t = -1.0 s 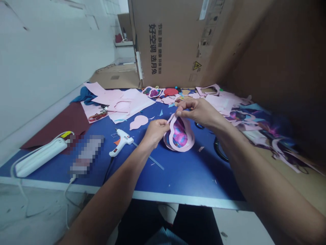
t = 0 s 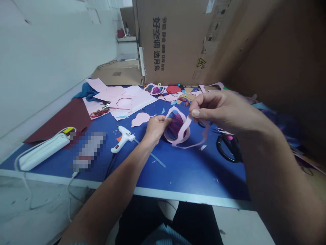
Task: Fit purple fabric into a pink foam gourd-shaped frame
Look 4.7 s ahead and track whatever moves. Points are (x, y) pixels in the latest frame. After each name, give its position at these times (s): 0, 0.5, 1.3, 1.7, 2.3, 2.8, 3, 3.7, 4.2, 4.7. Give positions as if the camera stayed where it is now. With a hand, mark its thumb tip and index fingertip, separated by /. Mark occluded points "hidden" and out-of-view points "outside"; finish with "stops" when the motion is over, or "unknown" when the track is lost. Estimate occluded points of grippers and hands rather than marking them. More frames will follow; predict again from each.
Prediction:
pink foam gourd frame with purple fabric: (176, 125) (180, 129) (172, 121) (166, 117) (165, 116) (166, 116) (167, 116) (169, 117) stops
hollow pink foam gourd outline: (192, 131) (182, 129) (187, 121) (191, 148) (188, 149) stops
left hand: (174, 118)/(170, 124) (178, 118)/(172, 124) (169, 114)/(163, 121) (163, 110)/(157, 117) (160, 108)/(155, 116) (164, 108)/(157, 116) (165, 108)/(159, 115) (167, 108)/(160, 116) stops
right hand: (186, 115)/(192, 117) (173, 111)/(178, 112) (186, 106)/(191, 109) (176, 126)/(181, 126) (179, 123)/(182, 119) (174, 119)/(177, 115) (172, 120)/(178, 118) (176, 117)/(179, 119) (176, 116)/(180, 119) (175, 116)/(181, 113)

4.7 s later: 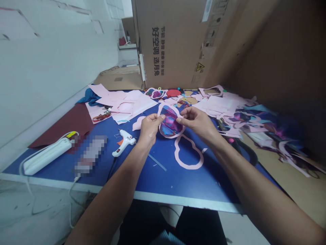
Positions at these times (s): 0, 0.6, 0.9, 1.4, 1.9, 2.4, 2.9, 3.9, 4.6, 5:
pink foam gourd frame with purple fabric: (170, 122) (176, 127) (177, 128) (179, 127) (177, 131) (163, 121) (163, 121) (164, 122) (170, 129) (174, 133)
hollow pink foam gourd outline: (188, 152) (188, 152) (188, 152) (188, 152) (188, 152) (188, 152) (189, 152) (185, 153) (179, 146) (172, 132)
left hand: (168, 114)/(162, 120) (175, 119)/(168, 124) (175, 120)/(169, 125) (179, 124)/(175, 124) (178, 121)/(172, 124) (158, 112)/(154, 118) (159, 112)/(153, 118) (159, 113)/(154, 119) (171, 119)/(163, 126) (174, 122)/(168, 127)
right hand: (175, 120)/(181, 116) (174, 121)/(180, 113) (174, 122)/(177, 116) (177, 119)/(179, 116) (172, 125)/(175, 120) (187, 129)/(184, 126) (184, 135)/(178, 131) (184, 136)/(187, 134) (173, 123)/(178, 119) (163, 120)/(167, 119)

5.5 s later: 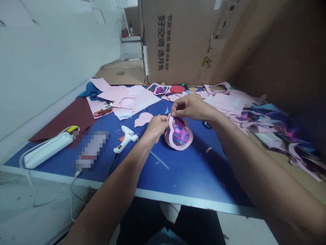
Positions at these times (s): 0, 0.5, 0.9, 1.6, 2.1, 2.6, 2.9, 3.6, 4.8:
pink foam gourd frame with purple fabric: (179, 132) (180, 132) (176, 130) (169, 121) (180, 129) (180, 129) (180, 129) (181, 130) (186, 137)
hollow pink foam gourd outline: (180, 131) (180, 132) (179, 129) (192, 123) (179, 127) (181, 127) (181, 128) (181, 129) (187, 136)
left hand: (180, 119)/(172, 125) (177, 120)/(172, 124) (173, 117)/(169, 121) (166, 113)/(159, 120) (180, 119)/(172, 123) (179, 118)/(175, 121) (179, 118)/(175, 121) (181, 120)/(176, 123) (188, 125)/(178, 130)
right hand: (171, 116)/(173, 115) (177, 115)/(179, 113) (181, 135)/(183, 127) (196, 121)/(202, 125) (184, 121)/(189, 127) (182, 122)/(189, 126) (182, 123)/(184, 123) (182, 123)/(186, 126) (185, 119)/(187, 121)

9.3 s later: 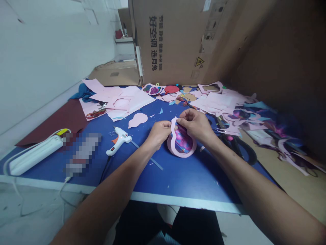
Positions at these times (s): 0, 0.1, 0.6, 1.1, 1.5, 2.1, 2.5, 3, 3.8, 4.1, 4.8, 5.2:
pink foam gourd frame with purple fabric: (182, 139) (182, 139) (181, 139) (179, 140) (178, 139) (177, 137) (175, 137) stops
hollow pink foam gourd outline: (182, 138) (182, 138) (182, 138) (179, 139) (178, 138) (178, 136) (176, 137) stops
left hand: (183, 127)/(174, 131) (182, 127)/(174, 131) (181, 123)/(174, 129) (181, 123)/(173, 129) (178, 123)/(173, 127) (180, 122)/(173, 125) (179, 125)/(173, 125) (179, 123)/(173, 124) (177, 122)/(170, 127) (179, 123)/(171, 125) (171, 121)/(168, 122) (171, 121)/(168, 123)
right hand: (177, 120)/(180, 119) (177, 120)/(180, 118) (177, 119)/(181, 117) (175, 120)/(179, 118) (178, 115)/(179, 119) (175, 122)/(178, 125) (174, 121)/(177, 125) (174, 120)/(176, 125) (172, 121)/(175, 126) (172, 122)/(175, 126) (173, 122)/(177, 125) (174, 121)/(178, 125)

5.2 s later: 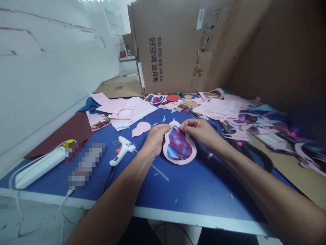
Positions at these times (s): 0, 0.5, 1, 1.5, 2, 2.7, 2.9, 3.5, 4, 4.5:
pink foam gourd frame with purple fabric: (179, 144) (179, 144) (179, 144) (179, 144) (178, 144) (177, 144) (176, 143) (177, 145) (178, 146) (182, 138)
hollow pink foam gourd outline: (179, 144) (179, 143) (179, 144) (179, 144) (178, 144) (177, 143) (177, 142) (177, 144) (178, 145) (182, 137)
left hand: (174, 128)/(172, 130) (174, 127)/(171, 129) (180, 127)/(173, 130) (180, 126)/(174, 131) (178, 126)/(174, 131) (178, 125)/(173, 131) (177, 125)/(173, 131) (179, 125)/(174, 131) (181, 126)/(175, 131) (184, 132)/(179, 133)
right hand: (178, 128)/(182, 132) (178, 127)/(183, 132) (177, 127)/(182, 132) (175, 128)/(182, 132) (174, 127)/(182, 133) (175, 126)/(183, 133) (178, 123)/(183, 132) (173, 127)/(181, 134) (174, 128)/(182, 133) (182, 120)/(186, 126)

